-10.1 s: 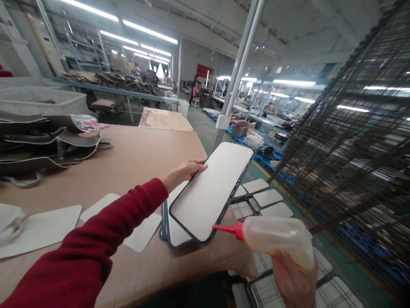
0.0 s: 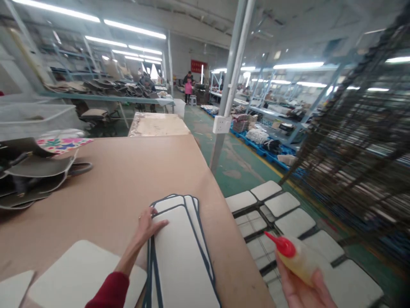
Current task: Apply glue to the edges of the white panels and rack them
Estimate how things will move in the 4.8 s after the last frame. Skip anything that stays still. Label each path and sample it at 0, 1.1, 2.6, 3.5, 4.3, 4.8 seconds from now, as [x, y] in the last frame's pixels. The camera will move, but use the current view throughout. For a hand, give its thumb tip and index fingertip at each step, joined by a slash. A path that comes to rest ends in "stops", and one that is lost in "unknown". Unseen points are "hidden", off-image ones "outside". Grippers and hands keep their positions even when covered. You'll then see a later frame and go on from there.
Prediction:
white panel with dark blue border: [181, 264] outside outside outside outside outside
left hand: [167, 219]/[158, 213] outside unknown

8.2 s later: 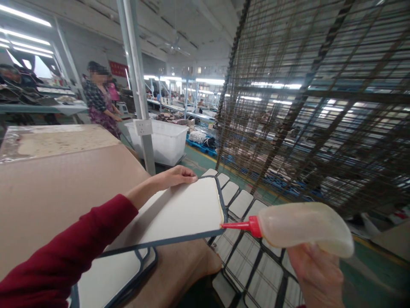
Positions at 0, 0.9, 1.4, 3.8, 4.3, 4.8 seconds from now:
translucent glue bottle with red nozzle: [299, 227] [283, 205] [270, 205] [275, 226] [274, 229] [272, 229]
white panel with dark blue border: [174, 214] [174, 227] [168, 232] [191, 217] [191, 212] [187, 208]
left hand: [201, 181]/[196, 187] [195, 178]/[187, 184] [191, 180]/[183, 184] [202, 167]/[203, 170] [197, 167]/[199, 169] [189, 166]/[194, 166]
right hand: [295, 232]/[299, 225] [285, 208]/[294, 200] [272, 207]/[281, 198] [272, 232]/[269, 224] [269, 239]/[270, 246] [266, 240]/[277, 244]

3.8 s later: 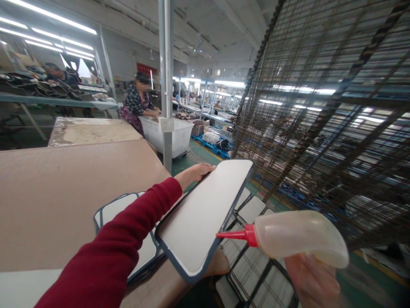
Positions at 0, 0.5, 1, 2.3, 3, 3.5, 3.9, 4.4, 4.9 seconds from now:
translucent glue bottle with red nozzle: [296, 236] [295, 240] [292, 240] hidden [303, 223] [252, 214] [259, 214] [265, 228] hidden
white panel with dark blue border: [205, 214] [205, 210] [201, 205] [205, 189] hidden hidden [232, 198] [245, 206] [229, 202]
left hand: [219, 167]/[220, 171] [215, 167]/[216, 169] [207, 165]/[211, 166] [189, 164]/[192, 163] unknown
right hand: [292, 242]/[289, 233] [289, 249]/[289, 257] [285, 249]/[297, 256] unknown

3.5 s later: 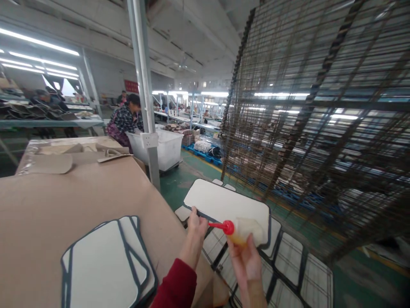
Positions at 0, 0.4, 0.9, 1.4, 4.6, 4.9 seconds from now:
translucent glue bottle with red nozzle: [244, 231] [251, 229] [259, 245] hidden [358, 274] [353, 272]
white panel with dark blue border: hidden [223, 213] [236, 221] [219, 220] [192, 224] [195, 230]
right hand: [250, 231]/[245, 225] [262, 228]/[255, 221] [271, 247]/[264, 237] unknown

